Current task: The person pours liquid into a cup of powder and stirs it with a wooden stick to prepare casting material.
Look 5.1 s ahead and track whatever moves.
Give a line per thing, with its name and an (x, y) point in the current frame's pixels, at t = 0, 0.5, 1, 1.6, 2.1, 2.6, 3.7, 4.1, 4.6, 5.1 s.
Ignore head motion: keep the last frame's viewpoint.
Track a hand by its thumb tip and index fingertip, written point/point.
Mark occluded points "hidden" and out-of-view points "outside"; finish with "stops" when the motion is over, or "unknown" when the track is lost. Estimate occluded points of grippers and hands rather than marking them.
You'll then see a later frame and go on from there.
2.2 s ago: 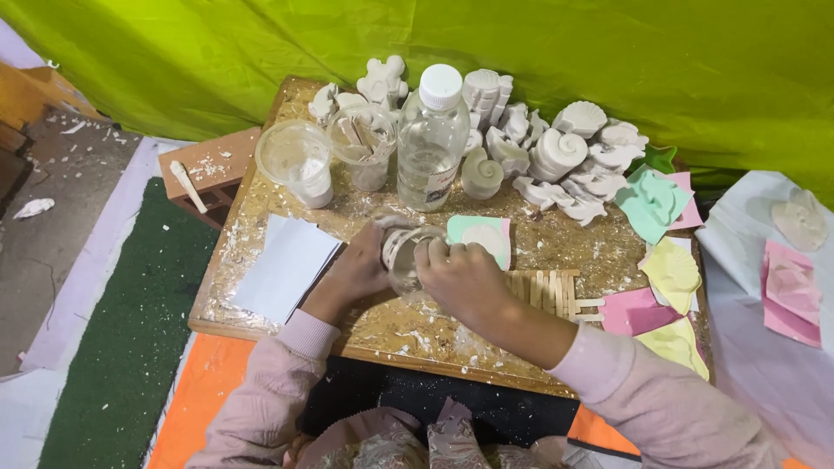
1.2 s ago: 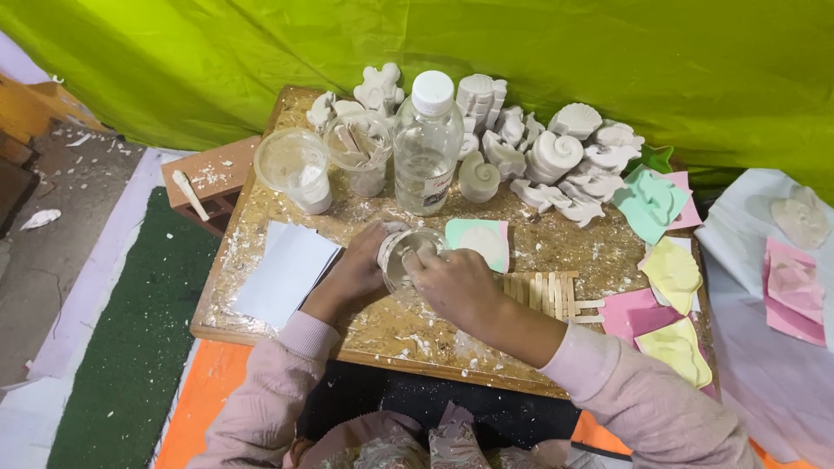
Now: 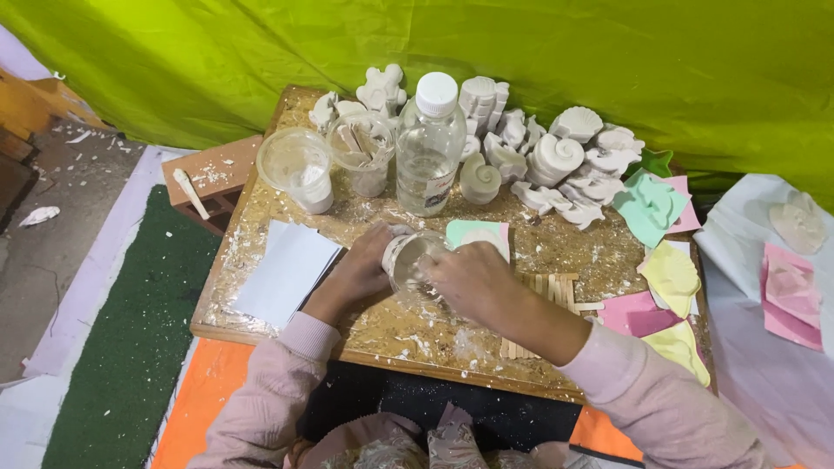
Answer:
right hand: (435, 260)/(440, 269) (449, 265)/(455, 272) (436, 262)/(439, 268) (431, 254)/(429, 259) (429, 257)/(427, 259) (438, 251)/(440, 261) (427, 278)/(425, 279) (439, 262)/(439, 266) (442, 263)/(440, 272) (458, 285)/(464, 304)

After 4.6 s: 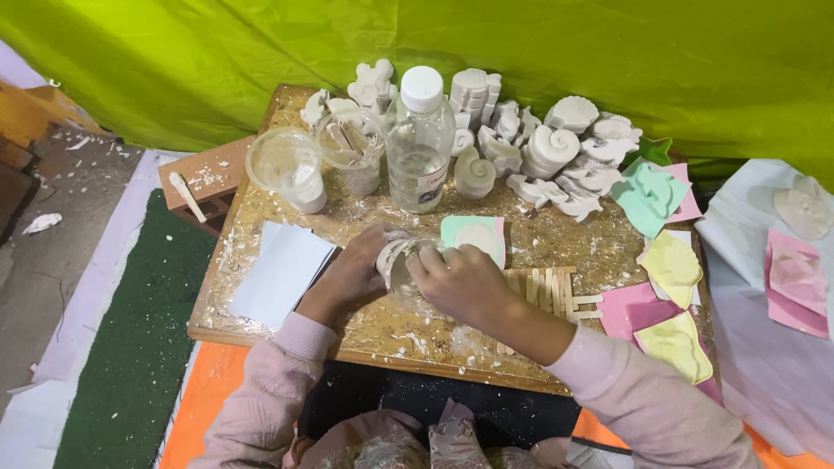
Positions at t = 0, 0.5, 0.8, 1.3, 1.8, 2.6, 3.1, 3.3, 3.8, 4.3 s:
wooden stirring stick: hidden (423, 271) (423, 269) (402, 258) (413, 269) hidden hidden hidden hidden hidden
right hand: (434, 256)/(433, 266) (450, 278)/(457, 297) (456, 269)/(452, 276) (434, 263)/(432, 267) (434, 272)/(433, 275) (416, 263)/(417, 266) (416, 259)/(428, 265) (428, 259)/(433, 268) (410, 266)/(414, 271) (421, 263)/(431, 274)

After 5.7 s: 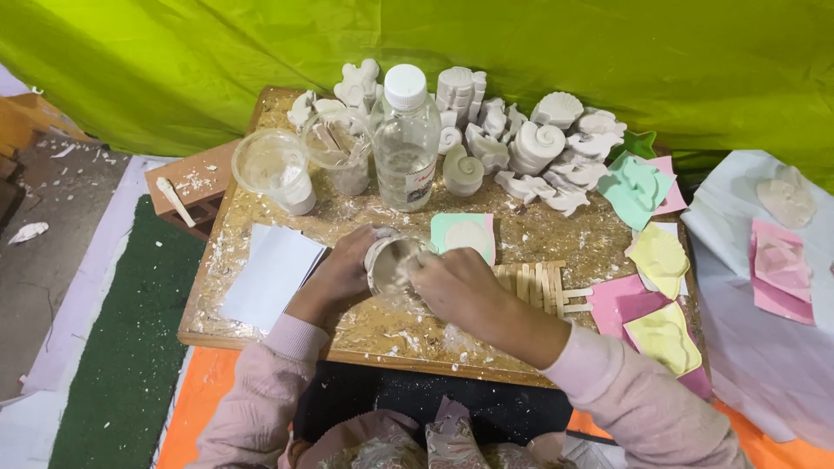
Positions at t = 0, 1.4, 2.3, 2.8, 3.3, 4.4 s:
clear plastic cup of plaster mixture: (395, 268) (403, 270) (412, 260) (413, 258) (416, 258) (404, 264)
wooden stirring stick: (408, 266) (420, 270) (455, 281) (451, 259) (489, 269) hidden
left hand: (402, 276)/(399, 245) (401, 278)/(397, 242) (405, 288)/(395, 241) (404, 290)/(399, 237) (406, 292)/(402, 238) (405, 299)/(392, 241)
right hand: (420, 264)/(431, 275) (452, 276)/(445, 285) (494, 294)/(486, 298) (479, 261)/(471, 259) (531, 272)/(529, 285) (349, 111)/(348, 127)

